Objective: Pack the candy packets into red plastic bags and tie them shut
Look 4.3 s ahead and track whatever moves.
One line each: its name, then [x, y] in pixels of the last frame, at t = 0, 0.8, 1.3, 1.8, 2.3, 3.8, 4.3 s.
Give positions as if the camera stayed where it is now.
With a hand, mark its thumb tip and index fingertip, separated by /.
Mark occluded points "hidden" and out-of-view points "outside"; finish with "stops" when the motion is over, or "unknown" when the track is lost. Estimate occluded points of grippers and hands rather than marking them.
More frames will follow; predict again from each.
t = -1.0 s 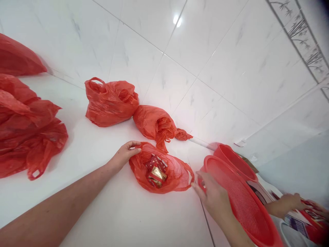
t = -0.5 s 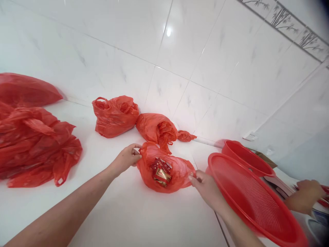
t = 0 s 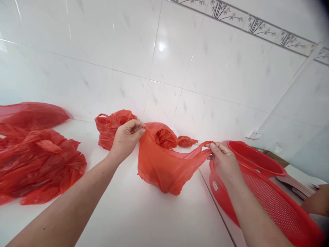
red plastic bag: [166, 165] [163, 165] [157, 170] [157, 173] [157, 181] [161, 180] [162, 177]
left hand: [146, 130]/[146, 128] [153, 151]/[155, 150] [150, 159]/[153, 159] [150, 159]/[152, 160] [157, 164]/[156, 163] [160, 166]/[164, 164] [154, 163]/[158, 158]
right hand: [210, 145]/[205, 145] [176, 154]/[173, 152] [168, 156]/[165, 157] [170, 157]/[166, 170] [155, 166]/[153, 166] [164, 166]/[162, 164] [173, 160]/[172, 158]

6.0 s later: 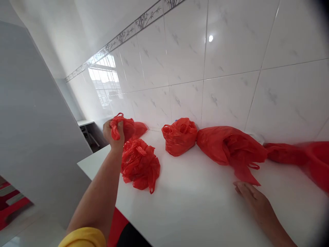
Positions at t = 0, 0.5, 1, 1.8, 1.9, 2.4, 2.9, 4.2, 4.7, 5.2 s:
red plastic bag: hidden hidden [249, 170] [247, 183] [249, 184] [230, 183] [216, 176] [235, 182] [244, 191] [229, 179]
right hand: [238, 184]/[234, 184] [235, 186]/[232, 186] [246, 180]/[247, 169] [243, 184]/[245, 194] [241, 186]/[245, 194] [225, 203]/[226, 203] [234, 198]/[225, 177] [273, 181]/[266, 183] [279, 188]/[287, 182] [248, 182]/[243, 173]

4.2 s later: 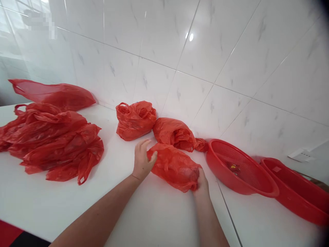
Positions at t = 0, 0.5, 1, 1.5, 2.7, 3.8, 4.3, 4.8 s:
red plastic bag: [174, 167] [178, 173] [171, 165] [181, 170] [174, 177] [193, 176] [178, 181] [176, 182]
red plastic colander: [239, 169] [239, 169] [239, 169] [239, 169] [239, 169] [238, 165] [252, 197] [271, 235]
left hand: [157, 154]/[154, 144] [161, 160]/[161, 164] [164, 158]/[162, 159] [162, 155]/[164, 154] [163, 182]/[169, 175] [173, 182]/[184, 168] [176, 191]/[173, 194] unknown
right hand: [196, 165]/[191, 166] [197, 169]/[202, 165] [184, 167]/[182, 160] [182, 168]/[179, 166] [194, 172]/[187, 174] [232, 177]/[235, 172] [239, 208]/[241, 211] [200, 203]/[190, 195]

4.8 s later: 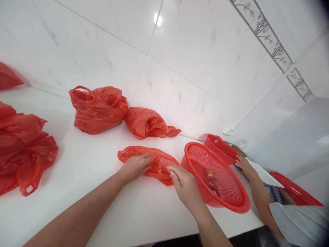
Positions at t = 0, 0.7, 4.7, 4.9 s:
red plastic bag: [154, 163] [150, 164] [153, 171] [153, 170]
bunch of wrapped candies: [211, 180] [211, 180] hidden [190, 157]
right hand: [174, 173]/[166, 170] [151, 163]/[154, 154] unknown

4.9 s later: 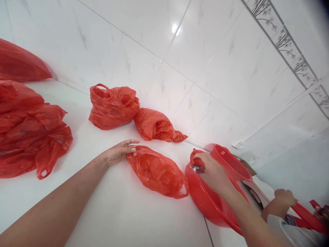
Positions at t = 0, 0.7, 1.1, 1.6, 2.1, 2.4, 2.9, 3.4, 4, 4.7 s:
red plastic bag: [157, 172] [157, 169] [155, 168] [157, 169] [157, 170] [157, 171] [157, 170] [157, 168] [166, 163] [162, 163]
red plastic colander: [216, 194] [221, 191] [222, 193] [226, 199] [226, 196] stops
bunch of wrapped candies: [197, 165] [157, 167] [157, 167] [157, 167] [157, 167] [157, 167] [157, 167] [157, 167] [157, 167] hidden
flat red candy packet: hidden hidden [203, 203] hidden hidden hidden [209, 183] [170, 164] [170, 164] hidden
left hand: [136, 149]/[139, 142] [135, 148]/[139, 140] [137, 148]/[140, 141] [136, 147]/[139, 140] [135, 148]/[139, 140] [135, 148]/[139, 141] [136, 148]/[139, 141] [136, 148]/[138, 140] [148, 142]/[149, 132] [146, 131]/[142, 114]
right hand: [195, 169]/[189, 162] [191, 174]/[191, 159] [208, 225]/[198, 205] [215, 210]/[212, 200] [216, 190]/[214, 196] unknown

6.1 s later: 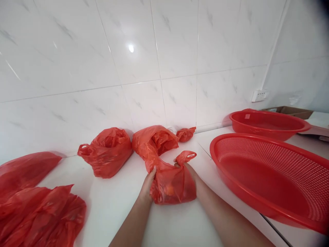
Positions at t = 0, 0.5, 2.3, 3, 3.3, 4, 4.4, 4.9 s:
red plastic bag: [172, 183] [173, 187] [174, 197] [175, 194] [174, 195] [175, 195] [176, 194] [177, 193]
left hand: [157, 167]/[163, 167] [159, 169]/[164, 171] [172, 177]/[169, 167] [161, 170]/[163, 172] [163, 172]/[163, 174] [165, 174]/[162, 177] [169, 179]/[167, 181] [163, 175]/[162, 179]
right hand: [175, 163]/[184, 171] [181, 164]/[186, 171] [167, 176]/[167, 178] [173, 171]/[168, 165] [175, 164]/[168, 171] [172, 176]/[171, 175] [177, 173]/[172, 171] [179, 163]/[177, 162]

